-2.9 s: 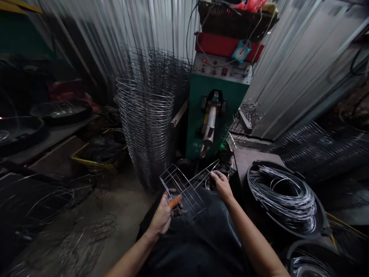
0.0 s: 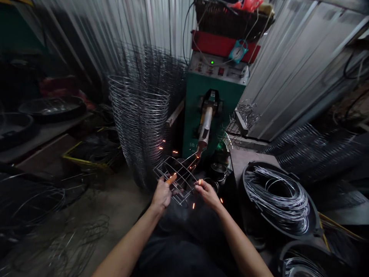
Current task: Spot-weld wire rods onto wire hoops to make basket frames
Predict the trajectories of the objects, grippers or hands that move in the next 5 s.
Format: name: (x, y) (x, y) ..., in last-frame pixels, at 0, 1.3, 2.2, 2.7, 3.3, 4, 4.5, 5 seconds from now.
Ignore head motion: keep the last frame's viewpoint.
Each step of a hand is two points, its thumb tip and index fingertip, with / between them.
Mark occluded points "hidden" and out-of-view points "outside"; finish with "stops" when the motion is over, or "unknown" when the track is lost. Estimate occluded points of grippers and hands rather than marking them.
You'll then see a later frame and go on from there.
wire basket frame: (176, 180) (177, 197) (180, 195) (178, 194) (177, 194) (178, 190) (178, 186) (178, 184)
left hand: (176, 177)/(170, 175) (163, 233)/(179, 226) (172, 202)/(170, 184) (173, 193)/(168, 189) (172, 195)/(168, 191) (173, 194)/(169, 191) (171, 192)/(168, 187) (173, 183)/(170, 182)
right hand: (195, 187)/(194, 187) (206, 186)/(204, 189) unknown

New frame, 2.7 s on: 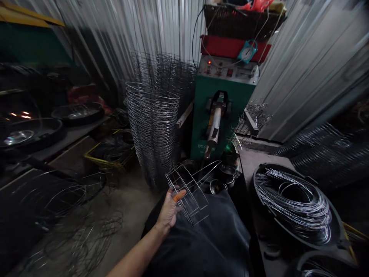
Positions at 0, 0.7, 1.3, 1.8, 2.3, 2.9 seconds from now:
wire basket frame: (188, 194) (187, 193) (188, 190) (187, 186) (188, 184) (186, 182)
left hand: (183, 192)/(178, 188) (182, 194)/(178, 191) (183, 193)/(178, 190) (181, 191)/(178, 186) (183, 182)/(180, 181) (187, 184)/(180, 184)

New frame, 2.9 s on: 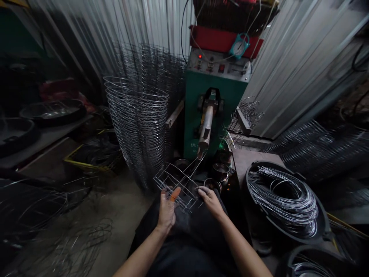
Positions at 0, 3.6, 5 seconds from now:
wire basket frame: (177, 186) (110, 93) hidden
left hand: (178, 190)/(171, 188) (46, 92)/(52, 92) (192, 203)/(188, 193)
right hand: (198, 191)/(194, 193) (213, 191)/(212, 190) (272, 196)/(269, 192)

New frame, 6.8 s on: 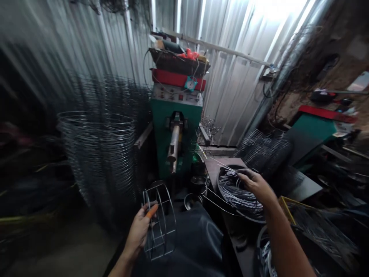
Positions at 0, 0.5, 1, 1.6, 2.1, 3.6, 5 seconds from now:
wire basket frame: (160, 221) (154, 215) (159, 196) (161, 190) (162, 190) (162, 186) (146, 209)
curved wire rod: (226, 181) (191, 185) (185, 182) (186, 177) (186, 174) (182, 172) (184, 183)
left hand: (156, 212)/(155, 204) (155, 199)/(153, 198) (160, 184)/(158, 185) (162, 178)/(159, 180) (163, 175)/(160, 177) (163, 173)/(160, 175) (125, 205)/(129, 202)
right hand: (238, 175)/(236, 174) (201, 179)/(201, 178) (192, 179)/(192, 179) (192, 174)/(192, 174) (191, 171)/(191, 172) (187, 173)/(186, 175) (203, 192)/(203, 181)

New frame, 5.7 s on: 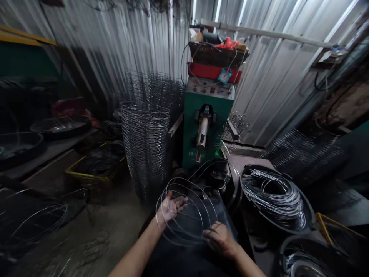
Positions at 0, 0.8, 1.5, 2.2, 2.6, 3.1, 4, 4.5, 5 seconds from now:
wire basket frame: (186, 211) (189, 190) (190, 182) (192, 176) (193, 175) (193, 174) (191, 170) (190, 170) (181, 185)
curved wire rod: (214, 165) (213, 175) (207, 171) (206, 164) (207, 164) (209, 163) (206, 162) (206, 162) (207, 175)
left hand: (173, 193)/(184, 196) (190, 187)/(182, 182) (189, 173)/(183, 170) (192, 165)/(185, 164) (192, 164)/(186, 163) (192, 164)/(186, 163) (190, 160)/(184, 159) (191, 158)/(185, 158) (174, 177)/(177, 173)
right hand: (210, 237)/(203, 232) (205, 195)/(201, 193) (206, 166)/(206, 167) (203, 160)/(204, 163) (203, 160)/(205, 162) (208, 166)/(210, 164) (204, 160)/(208, 162) (204, 159)/(207, 162) (216, 177)/(216, 171)

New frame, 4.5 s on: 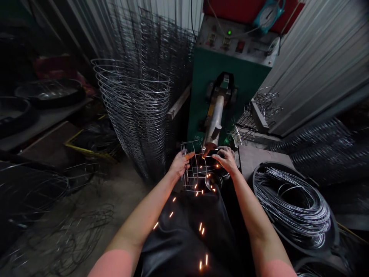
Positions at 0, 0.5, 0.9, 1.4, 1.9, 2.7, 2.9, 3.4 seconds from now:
wire basket frame: (194, 166) (181, 186) (186, 216) (196, 251) (187, 253) (195, 245) (198, 242) (199, 237)
curved wire rod: (216, 157) (214, 176) (208, 178) (210, 151) (200, 166) (203, 162) (204, 160) (205, 157)
left hand: (196, 152)/(188, 149) (172, 176)/(177, 169) (160, 173)/(155, 155) (185, 160)/(190, 151) (187, 169)/(190, 165) (190, 169)/(197, 161) (190, 166)/(199, 160) (192, 163)/(200, 158)
right hand: (212, 153)/(217, 157) (227, 182)/(227, 173) (210, 182)/(213, 181) (230, 167)/(225, 158) (215, 174)/(212, 172) (216, 170)/(209, 161) (216, 167)/(209, 158) (216, 164)/(210, 157)

